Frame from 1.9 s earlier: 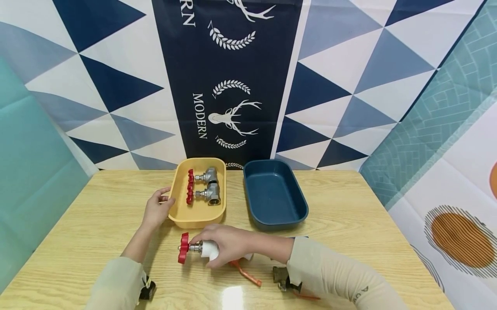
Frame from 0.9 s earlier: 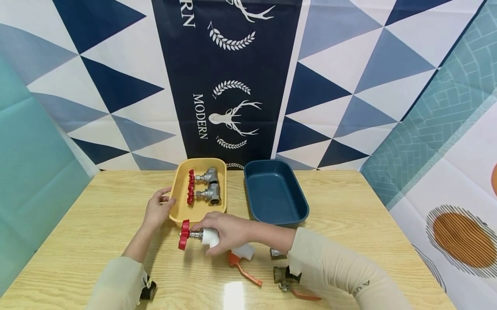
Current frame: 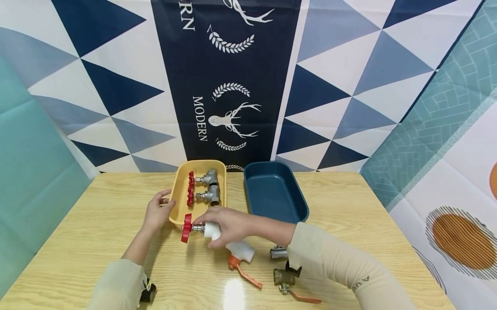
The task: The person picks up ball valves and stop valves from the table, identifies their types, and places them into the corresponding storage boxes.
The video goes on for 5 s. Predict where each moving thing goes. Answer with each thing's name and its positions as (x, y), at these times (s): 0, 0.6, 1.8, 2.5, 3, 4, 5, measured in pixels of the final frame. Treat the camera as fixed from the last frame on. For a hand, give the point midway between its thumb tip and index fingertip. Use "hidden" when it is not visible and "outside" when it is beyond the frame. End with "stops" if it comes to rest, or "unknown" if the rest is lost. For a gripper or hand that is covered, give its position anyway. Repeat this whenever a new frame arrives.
white stop valve with red handwheel: (201, 229) (201, 223) (200, 216) (199, 213) (198, 210) (197, 205) (193, 208)
right hand: (209, 235) (209, 229) (208, 221) (207, 219) (206, 215) (205, 211) (202, 212)

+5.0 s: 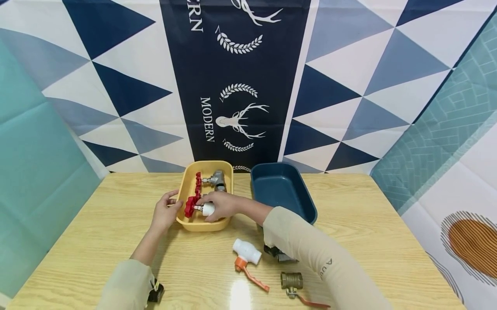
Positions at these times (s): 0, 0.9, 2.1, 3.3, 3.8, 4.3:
white stop valve with red handwheel: (200, 208) (200, 212) (200, 214) (201, 216) (201, 217) (205, 218)

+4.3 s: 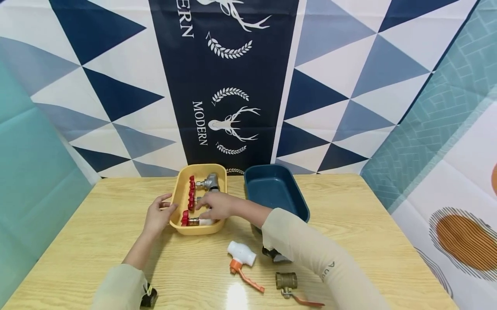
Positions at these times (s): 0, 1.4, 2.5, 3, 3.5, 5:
left hand: (181, 199) (207, 181) (246, 189) (254, 191) (256, 194) (258, 198)
right hand: (206, 213) (258, 200) (282, 221) (287, 232) (289, 249) (289, 258)

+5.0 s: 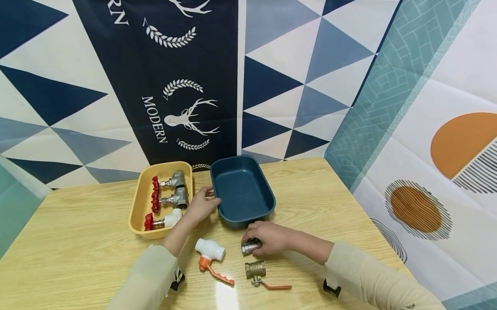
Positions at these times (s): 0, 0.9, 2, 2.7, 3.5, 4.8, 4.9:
silver ball valve with blue lever: (253, 245) (263, 241) (267, 206) (259, 197) (252, 189) (243, 186) (243, 186)
right hand: (256, 249) (266, 243) (270, 210) (263, 200) (257, 192) (248, 188) (247, 188)

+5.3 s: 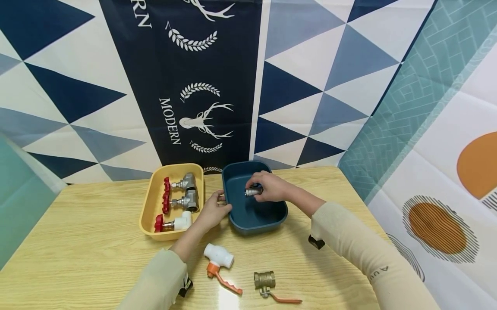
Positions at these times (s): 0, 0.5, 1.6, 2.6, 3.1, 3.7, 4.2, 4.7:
silver ball valve with blue lever: (254, 190) (253, 188) (246, 183) (241, 182) (241, 181) (240, 182) (241, 184) (241, 188)
right hand: (258, 193) (257, 190) (251, 186) (246, 184) (246, 184) (246, 184) (247, 186) (246, 189)

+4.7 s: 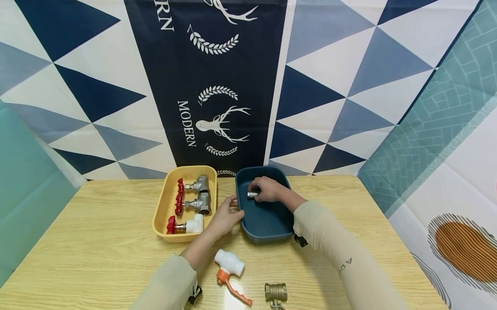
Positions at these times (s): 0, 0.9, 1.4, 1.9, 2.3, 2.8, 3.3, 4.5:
right hand: (260, 195) (260, 194) (262, 192) (263, 193) (263, 194) (268, 197) (275, 203) (289, 220)

